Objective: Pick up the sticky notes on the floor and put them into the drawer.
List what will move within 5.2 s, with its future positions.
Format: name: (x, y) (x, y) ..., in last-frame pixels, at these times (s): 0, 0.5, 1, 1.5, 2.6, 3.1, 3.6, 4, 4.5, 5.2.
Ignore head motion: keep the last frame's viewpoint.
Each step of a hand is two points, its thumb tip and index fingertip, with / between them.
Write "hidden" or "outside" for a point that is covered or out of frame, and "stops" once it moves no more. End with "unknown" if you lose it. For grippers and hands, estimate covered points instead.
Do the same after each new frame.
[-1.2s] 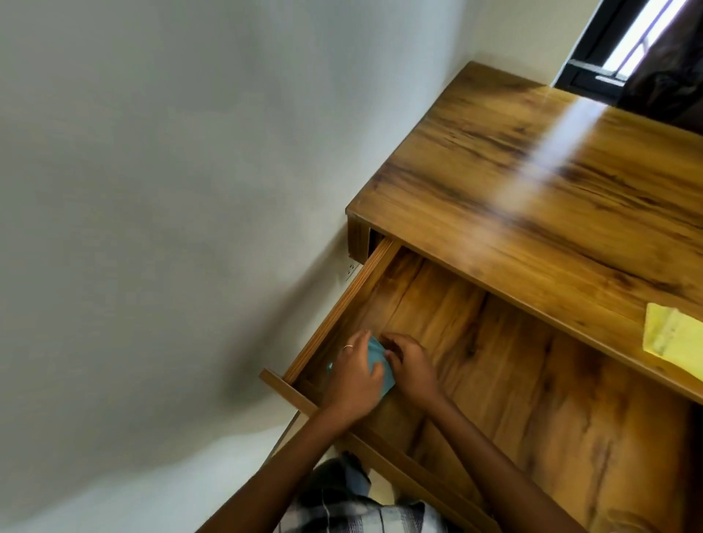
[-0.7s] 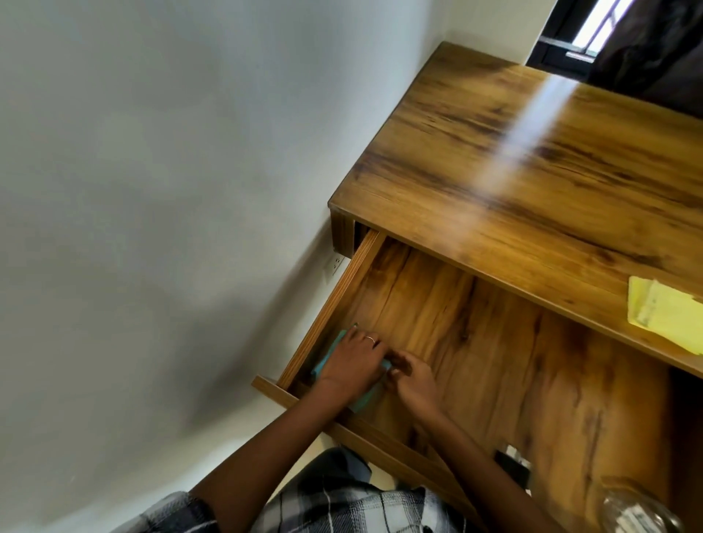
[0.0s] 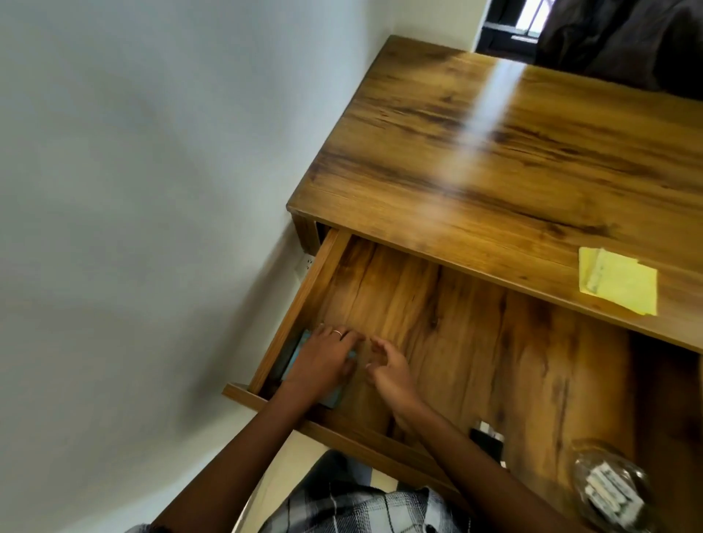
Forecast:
yellow sticky notes: (618, 280) (618, 280) (612, 276) (628, 266) (434, 328) (350, 353) (315, 365) (318, 365) (317, 366) (319, 373)
left hand: (358, 353)/(367, 329) (530, 317)/(535, 287) (603, 279)/(586, 259) (595, 261)/(596, 245) (419, 337)/(409, 321) (322, 366)/(316, 346) (313, 379)/(314, 355) (279, 358)/(263, 327) (305, 358)/(295, 324) (311, 361)/(298, 324)
right hand: (370, 365)/(369, 333) (606, 319)/(603, 293) (621, 288)/(642, 260) (656, 266)/(660, 246) (453, 321)/(447, 297) (366, 339)/(353, 322) (318, 351)/(311, 335) (351, 368)/(348, 349) (333, 382)/(332, 351) (341, 379)/(325, 346)

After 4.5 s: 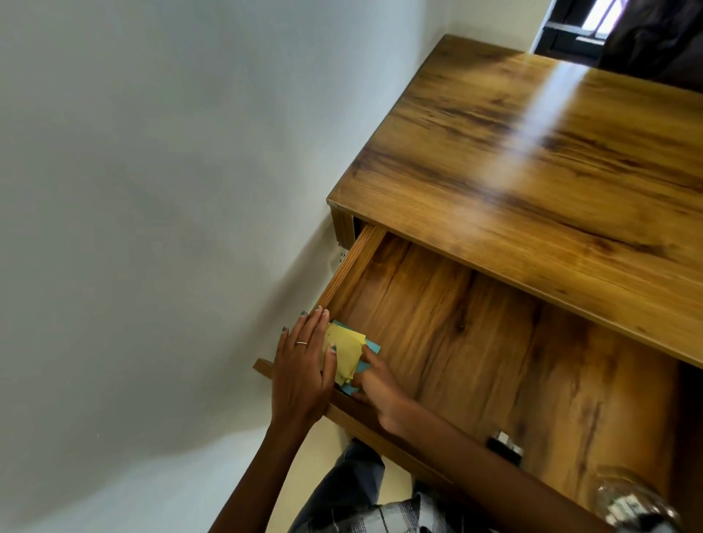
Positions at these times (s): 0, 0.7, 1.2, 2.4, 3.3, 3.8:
blue sticky note pad: (351, 360) (348, 363) (352, 363) (376, 357) (376, 357) hidden
yellow sticky notes: (342, 353) (343, 360) (344, 359) (363, 352) (363, 352) hidden
wooden desk drawer: (494, 382) (494, 382) (494, 382) (508, 400) (524, 330) (525, 321)
left hand: (332, 343)/(325, 311) (336, 347)/(328, 311) (335, 352)/(335, 320) (470, 463)/(466, 402) (533, 329)/(528, 269) (532, 312)/(540, 268)
right hand: (355, 370)/(357, 341) (363, 369)/(351, 335) (363, 373)/(359, 346) (480, 498)/(476, 447) (523, 354)/(558, 304) (535, 342)/(558, 301)

